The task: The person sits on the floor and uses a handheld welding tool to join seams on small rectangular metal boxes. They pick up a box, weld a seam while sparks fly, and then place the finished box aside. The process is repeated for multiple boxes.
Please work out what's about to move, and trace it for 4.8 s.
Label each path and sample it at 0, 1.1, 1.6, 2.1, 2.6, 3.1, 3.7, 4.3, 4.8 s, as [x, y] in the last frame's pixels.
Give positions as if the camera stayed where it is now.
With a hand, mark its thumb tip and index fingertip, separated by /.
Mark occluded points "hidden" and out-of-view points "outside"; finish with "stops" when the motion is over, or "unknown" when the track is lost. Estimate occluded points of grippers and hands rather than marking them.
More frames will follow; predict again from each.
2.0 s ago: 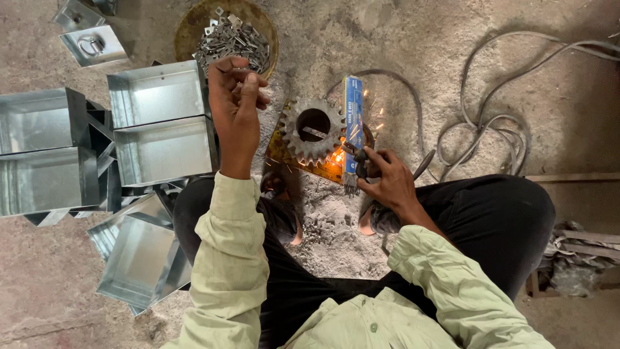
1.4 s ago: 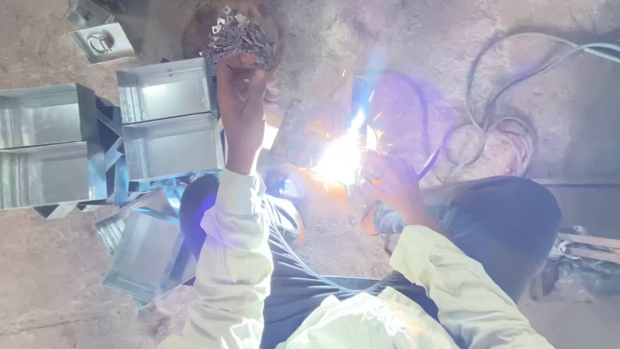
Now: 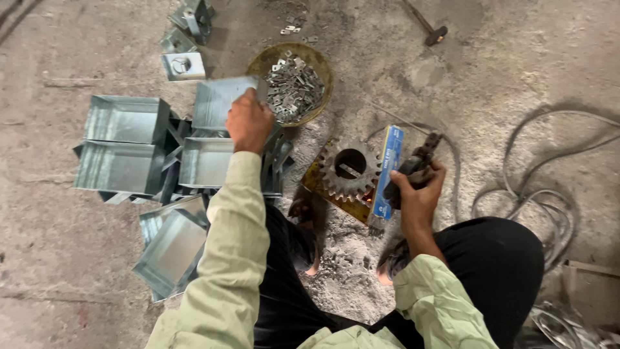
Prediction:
black welding electrode holder with rod: [414, 171] [432, 186] [419, 183] [416, 198] [412, 197] [413, 196] [412, 194] [429, 190] [430, 190]
rectangular galvanized metal box: [227, 103] [327, 164] [334, 154] [339, 150] [340, 151] [340, 148] [340, 148] [340, 148] [342, 139]
left hand: [263, 104]/[256, 97] [357, 172]/[361, 138] [330, 154]/[339, 146] [328, 145]/[331, 140] [327, 147]/[327, 133] [326, 120]/[326, 114] [321, 104]/[322, 94] [316, 99]/[317, 88] [341, 150]/[336, 136]
right hand: [395, 173]/[426, 160] [413, 184]/[444, 177] [394, 191]/[426, 175] [396, 208]/[426, 186] [392, 207]/[421, 184] [392, 205]/[420, 184] [393, 205]/[419, 182] [401, 199]/[428, 183] [404, 197]/[432, 182]

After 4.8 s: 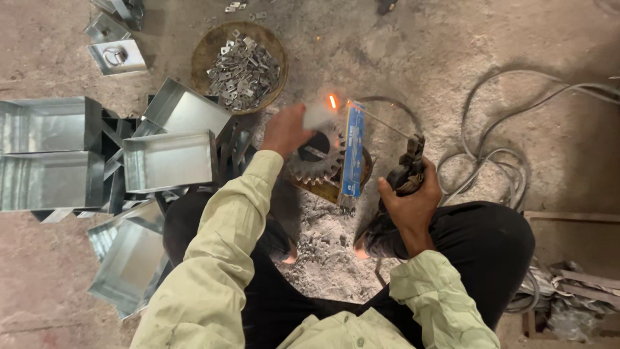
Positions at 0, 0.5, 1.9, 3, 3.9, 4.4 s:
black welding electrode holder with rod: [407, 171] [395, 177] [385, 178] [387, 177] [382, 170] [375, 170]
left hand: [311, 132]/[303, 117] [296, 116]/[297, 117] [302, 121]/[305, 124] stops
right hand: [381, 180]/[409, 161] [374, 188]/[403, 163] [366, 189]/[393, 163] [371, 189]/[397, 166] [364, 185]/[396, 157] [362, 187]/[389, 159]

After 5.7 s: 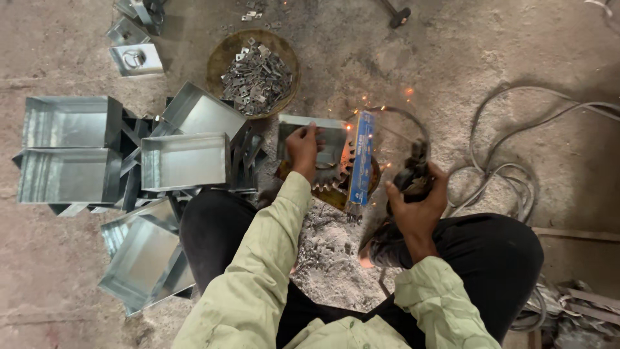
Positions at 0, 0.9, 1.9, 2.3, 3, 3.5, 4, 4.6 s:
black welding electrode holder with rod: [413, 175] [417, 172] [395, 180] [393, 179] [393, 180] [410, 179] [405, 181] [395, 181]
rectangular galvanized metal box: [313, 139] [320, 151] [317, 154] [317, 154] [317, 154] [319, 153] [310, 139] [309, 138]
left hand: [313, 125]/[318, 130] [336, 139]/[340, 132] [295, 102]/[295, 97] [293, 103]/[291, 100] [296, 105]/[296, 100] [324, 163]/[319, 141] [306, 135]/[299, 129] [306, 134]/[305, 138]
right hand: [388, 184]/[424, 165] [393, 180]/[429, 166] [375, 191]/[404, 167] [374, 191]/[404, 168] [374, 193]/[400, 169] [386, 189]/[422, 169] [383, 192]/[416, 168] [381, 197]/[408, 170]

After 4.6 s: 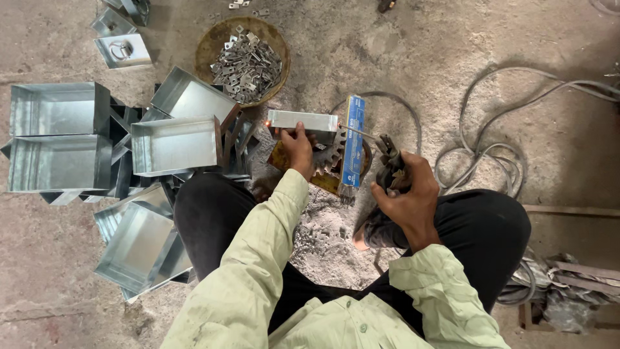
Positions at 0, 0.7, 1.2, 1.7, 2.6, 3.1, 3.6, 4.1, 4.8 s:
black welding electrode holder with rod: [390, 166] [389, 166] [413, 160] [463, 163] [459, 160] [469, 158] [474, 162] [483, 170] [496, 172]
rectangular galvanized metal box: [302, 126] [303, 124] [307, 123] [294, 133] [296, 130] [292, 132] [289, 133] [306, 103] [489, 31]
left hand: [299, 123]/[299, 127] [302, 123]/[302, 127] [302, 123]/[304, 126] [291, 125]/[290, 126] [299, 123]/[292, 120] [295, 126]/[287, 122] [292, 126]/[285, 123] [326, 84]/[316, 82] [171, 170]/[176, 160]
right hand: [376, 182]/[402, 154] [372, 182]/[397, 154] [388, 173]/[419, 149] [444, 156]/[485, 152] [442, 155]/[479, 151] [453, 150]/[491, 149] [461, 151]/[499, 153] [480, 155]/[515, 162] [494, 158]/[531, 164]

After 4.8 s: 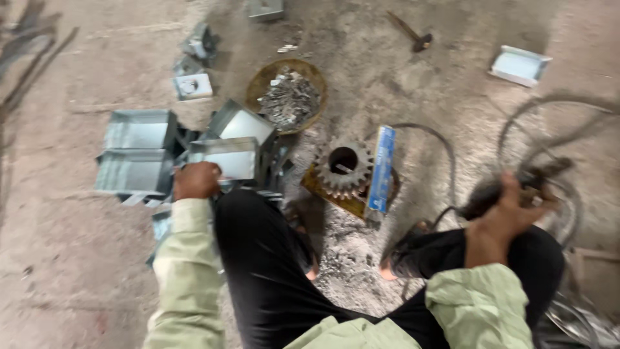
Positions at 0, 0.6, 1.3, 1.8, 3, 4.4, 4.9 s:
black welding electrode holder with rod: [512, 189] [462, 174] [409, 170] [408, 175] [406, 174] [424, 172] [421, 172]
rectangular galvanized metal box: [223, 162] [316, 127] [342, 151] [341, 144] [341, 144] [341, 144] [331, 139]
left hand: [213, 181]/[218, 173] [314, 146]/[301, 124] [337, 161]/[341, 133] [323, 113]/[320, 94] [318, 106]/[315, 94] [351, 144]/[343, 116] [330, 137]/[329, 137]
right hand: [508, 175]/[548, 181] [452, 165]/[484, 165] [391, 182]/[420, 161] [391, 187]/[415, 161] [389, 184]/[416, 162] [401, 181]/[434, 161] [399, 181]/[432, 161]

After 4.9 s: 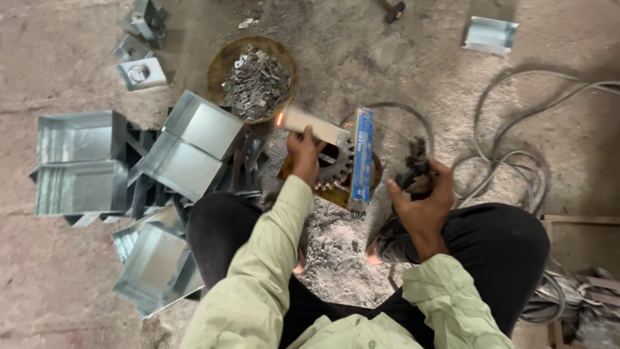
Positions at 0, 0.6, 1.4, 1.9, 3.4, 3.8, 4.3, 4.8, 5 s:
black welding electrode holder with rod: [416, 172] [390, 178] [390, 178] [402, 174] [393, 177] [389, 177] [393, 179] [402, 175] [412, 172]
rectangular galvanized metal box: [312, 131] [311, 129] [314, 126] [313, 125] [323, 151] [318, 149] stops
left hand: [309, 126]/[309, 125] [305, 131]/[305, 133] [310, 130]/[311, 132] [310, 124]/[310, 126] [321, 142]/[322, 128] [301, 122]/[304, 110] [306, 119]/[308, 108] [293, 108]/[293, 92] [293, 109]/[289, 91]
right hand: [391, 182]/[427, 160] [374, 194]/[402, 168] [372, 192]/[399, 166] [380, 186]/[412, 162] [377, 192]/[406, 166] [372, 192]/[400, 165] [375, 191]/[401, 165] [380, 188]/[409, 164] [387, 184]/[420, 162]

